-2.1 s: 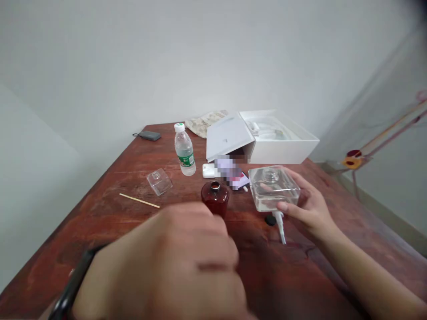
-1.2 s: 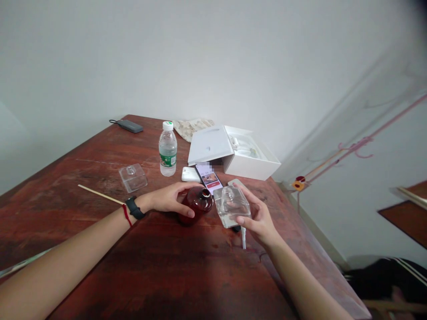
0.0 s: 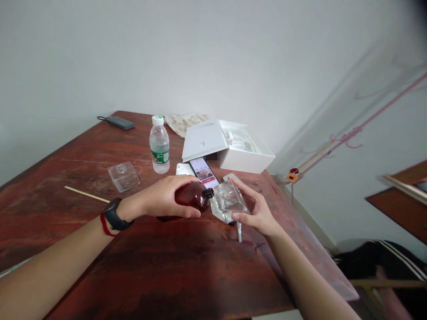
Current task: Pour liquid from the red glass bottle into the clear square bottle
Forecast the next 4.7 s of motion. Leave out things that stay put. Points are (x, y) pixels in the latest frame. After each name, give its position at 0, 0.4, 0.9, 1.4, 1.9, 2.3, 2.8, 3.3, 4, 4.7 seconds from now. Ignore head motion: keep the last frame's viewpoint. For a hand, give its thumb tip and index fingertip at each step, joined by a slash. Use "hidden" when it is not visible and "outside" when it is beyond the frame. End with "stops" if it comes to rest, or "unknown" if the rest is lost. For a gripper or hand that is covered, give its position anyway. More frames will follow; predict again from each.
right hand: (230, 217)/(226, 181) (231, 218)/(227, 181) (230, 218)/(226, 182) (231, 217)/(226, 182) (232, 218)/(228, 182) (232, 218)/(228, 182) (232, 217)/(228, 181) (232, 217)/(228, 181) (232, 218)/(229, 182) (233, 216)/(236, 188)

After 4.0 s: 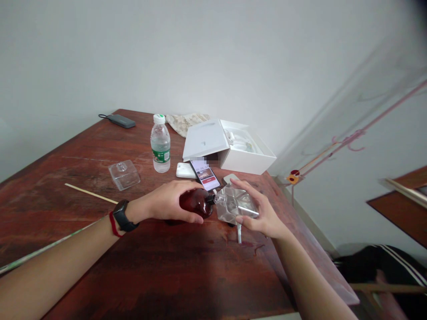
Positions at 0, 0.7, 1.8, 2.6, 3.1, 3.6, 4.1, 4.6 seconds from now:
right hand: (232, 218)/(230, 182) (234, 217)/(237, 189) stops

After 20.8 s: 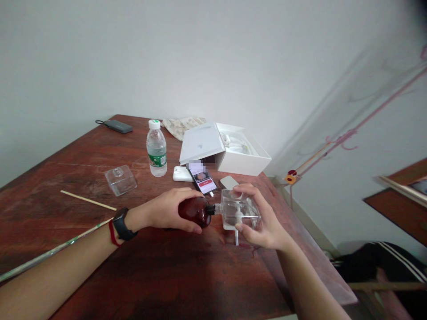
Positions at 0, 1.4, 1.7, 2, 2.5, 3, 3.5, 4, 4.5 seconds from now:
dark red round bottle: (195, 212) (195, 213) (195, 212) (195, 212) (195, 212) (196, 213) (195, 211) (193, 205) (194, 202)
clear square glass bottle: (240, 211) (240, 210) (240, 210) (240, 210) (240, 209) (243, 210) (240, 204) (234, 194) (232, 188)
left hand: (202, 235)/(206, 203) (202, 235)/(206, 204) (202, 234)/(206, 204) (201, 234)/(206, 202) (201, 234)/(206, 202) (203, 238)/(208, 204) (202, 237)/(210, 203) (201, 226)/(206, 196) (200, 221)/(204, 192)
right hand: (234, 225)/(234, 193) (234, 225)/(235, 194) (234, 225)/(235, 194) (234, 225)/(235, 194) (235, 225)/(235, 193) (236, 226)/(238, 193) (234, 220)/(233, 188) (229, 210)/(225, 178) (227, 203)/(223, 173)

